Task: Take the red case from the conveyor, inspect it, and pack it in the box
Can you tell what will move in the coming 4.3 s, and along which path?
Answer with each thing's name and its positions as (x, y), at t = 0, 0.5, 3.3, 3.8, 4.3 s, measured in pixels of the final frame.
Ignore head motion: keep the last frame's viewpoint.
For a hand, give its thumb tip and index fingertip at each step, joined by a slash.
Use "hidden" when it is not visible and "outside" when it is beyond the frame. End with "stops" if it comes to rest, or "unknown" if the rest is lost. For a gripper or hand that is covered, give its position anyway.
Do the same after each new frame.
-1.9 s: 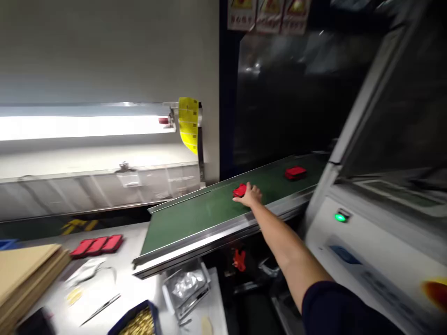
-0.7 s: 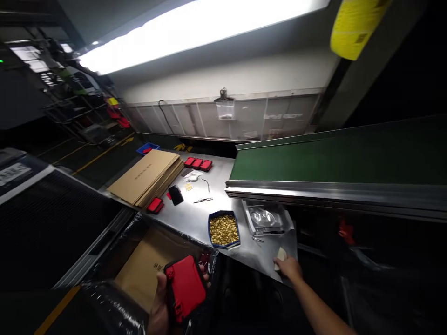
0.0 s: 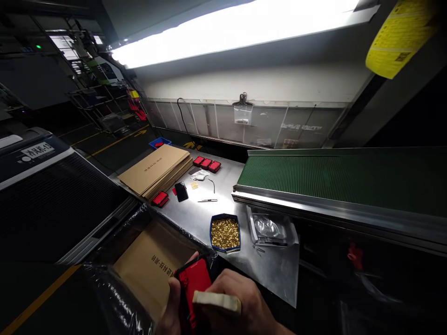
beige half-round pad: (217, 301) (219, 288) (269, 269) stops
small metal clippers: (259, 249) (259, 249) (227, 274) (226, 274) (245, 265)
right hand: (204, 298)/(209, 295) (209, 298)/(212, 289) (219, 282)/(227, 269) (219, 281)/(225, 271) (247, 254)/(241, 255)

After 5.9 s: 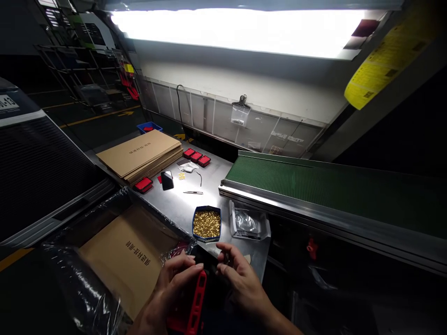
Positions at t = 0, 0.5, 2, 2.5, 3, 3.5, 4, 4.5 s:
red case with black trim: (191, 302) (190, 300) hidden (211, 286) (190, 284) (181, 292) (184, 293) (188, 293)
small metal clippers: (225, 260) (226, 261) (231, 254) (229, 242) (224, 242) (193, 265) (185, 270) (191, 267)
right hand: (217, 263)/(216, 248) (225, 267)/(223, 247) (233, 258)/(231, 249) (235, 235)/(224, 246) (220, 246)/(222, 243) (197, 276)/(194, 269) (193, 284)/(184, 271) (200, 273)/(189, 268)

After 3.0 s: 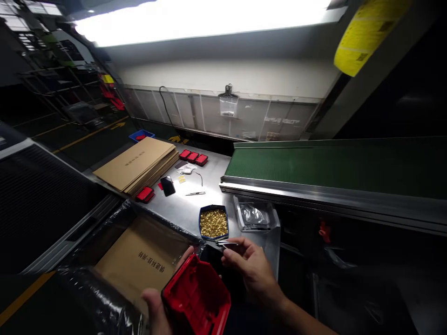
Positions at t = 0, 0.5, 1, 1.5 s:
red case with black trim: (198, 296) (190, 305) (194, 305) (198, 304)
small metal clippers: (228, 245) (196, 277) (190, 283) (196, 278)
left hand: (139, 286)/(194, 251) (165, 283)/(185, 256) (169, 272)/(200, 258) (176, 268)/(208, 259)
right hand: (223, 251)/(227, 244) (201, 289)/(199, 280) (199, 296)/(189, 284) (205, 284)/(194, 280)

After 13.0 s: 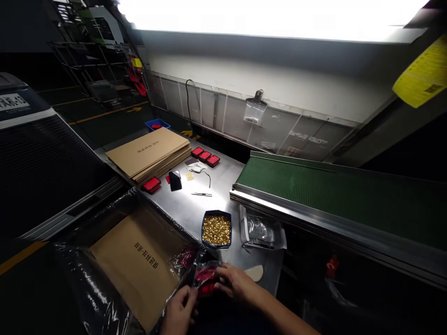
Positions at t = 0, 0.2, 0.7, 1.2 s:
red case with black trim: (205, 281) (201, 278) (162, 262) (191, 260)
small clear plastic bag: (203, 276) (199, 277) (163, 263) (192, 261)
left hand: (196, 286)/(194, 299) (183, 287)/(197, 303) (162, 250)/(161, 251) (186, 244)/(182, 242)

